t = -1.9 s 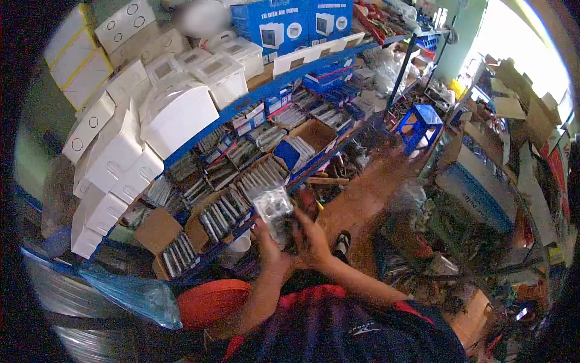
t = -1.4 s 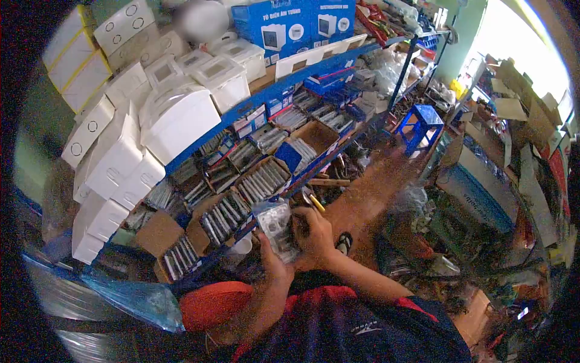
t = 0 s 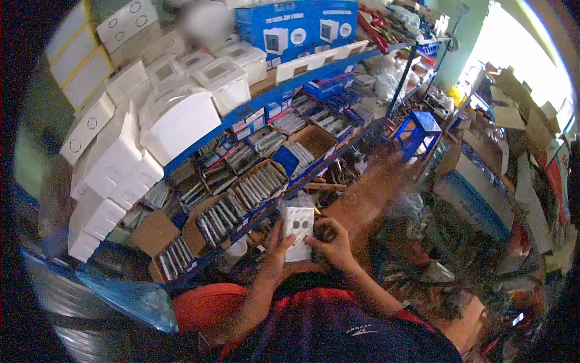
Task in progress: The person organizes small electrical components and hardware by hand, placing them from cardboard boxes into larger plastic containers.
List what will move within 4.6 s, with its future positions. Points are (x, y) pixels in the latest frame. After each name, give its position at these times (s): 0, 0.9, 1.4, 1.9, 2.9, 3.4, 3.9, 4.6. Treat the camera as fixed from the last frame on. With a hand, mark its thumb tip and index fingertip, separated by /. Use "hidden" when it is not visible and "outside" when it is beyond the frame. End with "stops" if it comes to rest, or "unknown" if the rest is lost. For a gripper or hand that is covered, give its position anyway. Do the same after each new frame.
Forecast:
white socket plate in clear plastic wrap: (298, 232) (269, 253) (183, 264) hidden hidden hidden hidden hidden
small dark rag: (324, 235) (266, 237) (265, 274) (291, 268) (299, 266) (297, 268) (298, 268) (302, 264)
left hand: (293, 233)/(287, 218) (258, 248)/(270, 245) (187, 267)/(181, 263) (161, 264)/(153, 260) (166, 267)/(158, 265) (166, 268)/(156, 267) (170, 267)/(162, 267) (168, 272)/(164, 273)
right hand: (308, 239)/(315, 229) (259, 236)/(259, 232) (269, 283)/(259, 274) (289, 273)/(285, 266) (295, 270)/(291, 264) (294, 273)/(290, 266) (294, 273)/(292, 266) (302, 269)/(297, 262)

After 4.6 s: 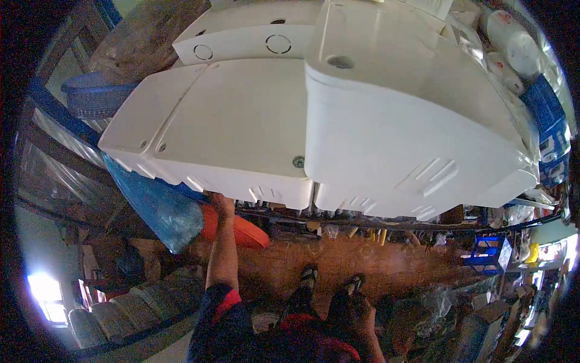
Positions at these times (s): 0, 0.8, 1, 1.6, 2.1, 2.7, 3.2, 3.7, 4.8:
small dark rag: (358, 304) (361, 307) (359, 310) (357, 314) stops
left hand: (225, 190)/(219, 187) (265, 236)/(256, 225) (259, 216)/(253, 207) (243, 195)/(238, 188) (261, 193)/(254, 185) (258, 188)/(254, 183) (255, 190)/(249, 187) (272, 189)/(265, 184) (243, 196)/(241, 194)
right hand: (353, 307)/(356, 299) (356, 311)/(359, 303) (355, 312)/(358, 306) (350, 317)/(354, 312) (358, 316)/(360, 311) (357, 315)/(360, 310) (357, 319)/(360, 312) (354, 320)/(358, 311) (352, 316)/(356, 309)

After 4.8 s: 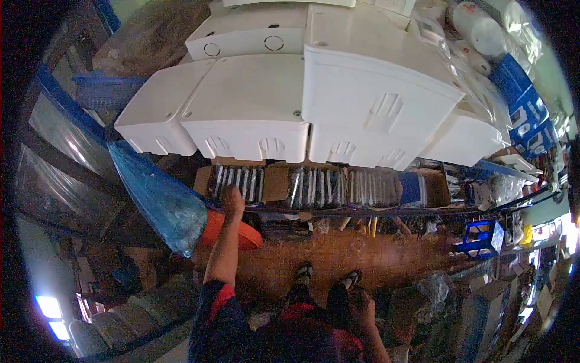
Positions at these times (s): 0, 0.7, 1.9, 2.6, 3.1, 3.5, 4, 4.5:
left hand: (236, 193)/(234, 191) (233, 190)/(227, 185) (220, 187)/(214, 184) (223, 184)/(217, 180) (222, 185)/(215, 179) (220, 192)/(213, 180) stops

